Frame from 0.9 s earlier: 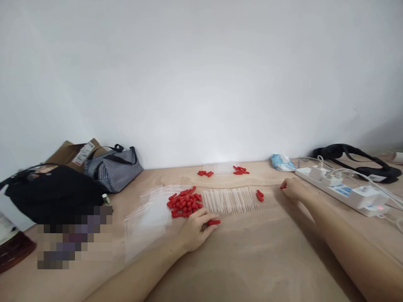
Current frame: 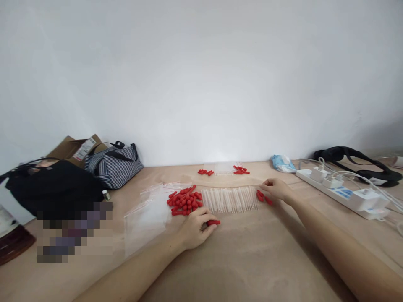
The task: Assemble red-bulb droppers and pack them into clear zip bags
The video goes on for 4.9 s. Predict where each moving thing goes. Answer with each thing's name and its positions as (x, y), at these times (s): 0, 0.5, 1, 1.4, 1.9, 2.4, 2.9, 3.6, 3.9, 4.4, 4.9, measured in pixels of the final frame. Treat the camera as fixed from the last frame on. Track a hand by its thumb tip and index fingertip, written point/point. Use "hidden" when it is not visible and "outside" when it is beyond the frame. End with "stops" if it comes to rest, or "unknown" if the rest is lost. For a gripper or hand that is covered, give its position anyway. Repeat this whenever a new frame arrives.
red rubber bulb: (213, 222) (213, 222) (213, 222) (212, 218) (212, 217) (213, 220) (213, 224) (216, 225) (215, 219) (214, 220) (216, 212)
clear glass dropper tube: hidden hidden (253, 189) (228, 210) (222, 217) (222, 220) (223, 224) (224, 224) (224, 221) (225, 220) (227, 212)
left hand: (215, 225)/(220, 225) (215, 226)/(220, 225) (215, 226)/(218, 226) (215, 223)/(218, 221) (215, 220)/(219, 219) (216, 221)/(219, 225) (217, 226)/(218, 229) (220, 227)/(221, 232) (219, 223)/(221, 223) (217, 220)/(219, 225) (214, 216)/(216, 207)
right hand: (260, 188)/(263, 191) (247, 188)/(251, 192) (253, 174)/(252, 181) (232, 210)/(230, 215) (230, 220)/(220, 219) (227, 223)/(218, 223) (228, 225)/(226, 231) (227, 226)/(226, 233) (228, 224)/(223, 224) (231, 221)/(228, 225) (234, 212)/(235, 215)

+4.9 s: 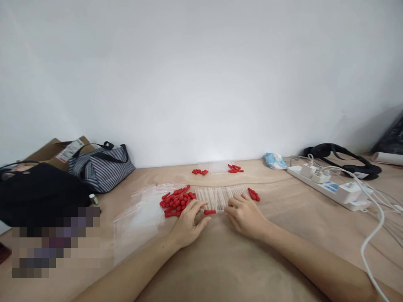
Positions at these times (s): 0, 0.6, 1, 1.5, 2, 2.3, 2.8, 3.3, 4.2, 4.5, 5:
red rubber bulb: (210, 212) (253, 184) (257, 186) (253, 186) stops
clear glass dropper tube: (221, 211) (259, 190) hidden hidden hidden hidden hidden (260, 198) stops
red rubber bulb: (256, 196) (256, 196) (256, 196) (256, 196) (254, 193) (254, 192) (234, 195) (224, 216) (226, 220) (228, 222) (228, 224)
clear glass dropper tube: hidden hidden hidden hidden hidden hidden (212, 213) (213, 216) (215, 219) (215, 221) (216, 223)
left hand: (208, 217)/(210, 207) (208, 222)/(211, 221) (207, 222)/(211, 222) (213, 201)/(211, 200) (218, 193)/(214, 191) (218, 191)/(216, 191) (204, 216)/(211, 217) (205, 217)/(211, 219) (206, 222)/(216, 219) (206, 223)/(217, 221) (208, 224)/(217, 223)
right hand: (228, 211)/(229, 215) (254, 188)/(259, 186) (255, 195)/(259, 191) (256, 200)/(259, 201) (254, 193)/(256, 195) (253, 193)/(256, 194) (232, 199)/(230, 195) (223, 220)/(219, 219) (224, 224)/(220, 226) (222, 227)/(221, 228) (222, 228)/(222, 229)

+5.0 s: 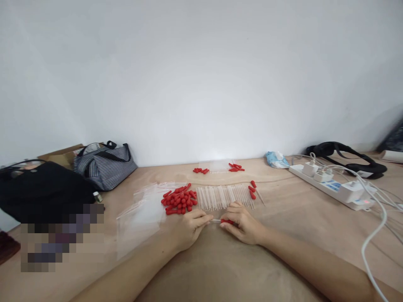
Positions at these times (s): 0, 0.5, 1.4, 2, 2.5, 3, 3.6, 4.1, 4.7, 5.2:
red rubber bulb: (226, 221) (226, 220) (226, 217) (226, 219) (224, 202) (257, 173) (251, 184) stops
clear glass dropper tube: (215, 221) (215, 220) (215, 220) (215, 221) (215, 211) (264, 180) (259, 193) hidden hidden hidden
left hand: (207, 221)/(217, 220) (209, 221)/(218, 221) (209, 221)/(212, 221) (208, 222)/(211, 224) (211, 217)/(213, 222) (213, 220)/(215, 220) (211, 222)/(215, 222) (209, 216)/(211, 218) (226, 192)/(216, 191) (222, 191)/(218, 190)
right hand: (222, 226)/(221, 227) (221, 224)/(222, 226) (224, 222)/(224, 220) (225, 222)/(224, 223) (221, 211)/(222, 209) (254, 178)/(255, 176) (258, 185)/(257, 186) (252, 188)/(254, 192) (254, 184)/(253, 185) (254, 184)/(254, 182)

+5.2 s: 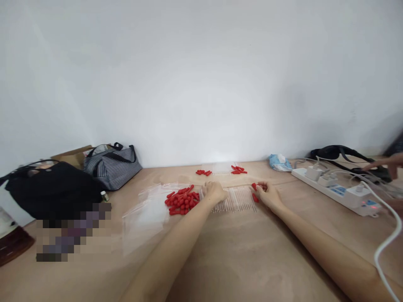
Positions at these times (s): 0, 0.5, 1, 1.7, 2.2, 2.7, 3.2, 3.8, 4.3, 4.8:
red rubber bulb: hidden (254, 182) (228, 205) (227, 214) (227, 221) (227, 225) (227, 222) (229, 195) (254, 185) (251, 188)
clear glass dropper tube: hidden (211, 213) (212, 207) (216, 214) (217, 221) (218, 224) (218, 222) (221, 210) (259, 195) hidden
left hand: (225, 193)/(221, 192) (217, 206)/(213, 214) (209, 206)/(214, 205) (212, 218)/(220, 217) (212, 223)/(222, 223) (214, 226)/(220, 230) (217, 225)/(220, 226) (213, 221)/(216, 215) (214, 223)/(215, 227) (214, 223)/(216, 228)
right hand: (257, 186)/(257, 185) (254, 185)/(251, 182) (227, 210)/(222, 205) (224, 217)/(220, 218) (224, 224)/(221, 226) (224, 229)/(222, 229) (223, 227)/(221, 226) (227, 199)/(226, 199) (254, 189)/(257, 186) (256, 199)/(265, 202)

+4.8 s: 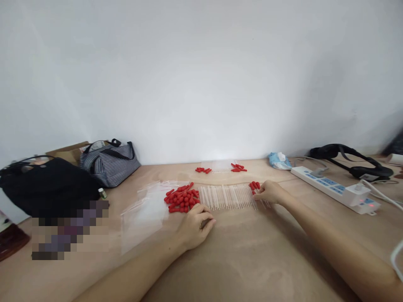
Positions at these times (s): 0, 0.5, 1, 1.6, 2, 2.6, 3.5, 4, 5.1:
red rubber bulb: (254, 194) (245, 188) (211, 206) (209, 215) (207, 207) (208, 208) (209, 219) (209, 222) (253, 182)
clear glass dropper tube: hidden hidden hidden (252, 201) (234, 195) (219, 210) (221, 219) (220, 221) (261, 191)
left hand: (213, 221)/(215, 226) (215, 215)/(218, 215) (213, 211)/(210, 214) (211, 217)/(213, 218) (208, 210)/(212, 208) (210, 211)/(214, 211) (215, 221)/(215, 227) (216, 223)/(217, 229) (208, 214)/(211, 209)
right hand: (256, 197)/(264, 200) (248, 192)/(254, 196) (240, 196)/(245, 201) (252, 193)/(255, 199) (235, 193)/(234, 197) (228, 214)/(223, 215) (229, 219)/(225, 223) (226, 221)/(223, 226) (256, 188)/(258, 188)

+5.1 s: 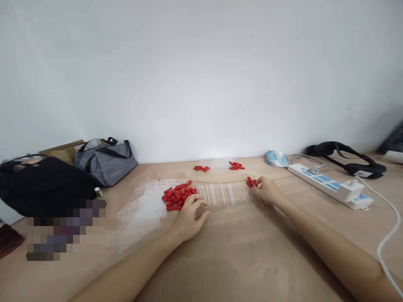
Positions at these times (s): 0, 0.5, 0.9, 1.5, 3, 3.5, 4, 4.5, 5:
red rubber bulb: hidden hidden hidden (188, 185) (206, 211) (206, 218) (206, 223) (206, 217) (248, 178)
clear glass dropper tube: hidden hidden (245, 194) (237, 194) (216, 211) (217, 217) (216, 220) (216, 218) (254, 187)
left hand: (206, 212)/(209, 207) (207, 213)/(208, 214) (199, 199)/(198, 199) (193, 186)/(193, 190) (208, 214)/(213, 215) (211, 219)/(212, 226) (213, 223)/(214, 231) (210, 220)/(214, 215) (207, 220)/(211, 215)
right hand: (253, 186)/(255, 186) (245, 193)/(252, 201) (246, 191)/(250, 200) (237, 193)/(240, 197) (225, 215)/(219, 215) (226, 218)/(223, 222) (223, 221)/(223, 227) (222, 219)/(222, 221) (253, 186)/(252, 185)

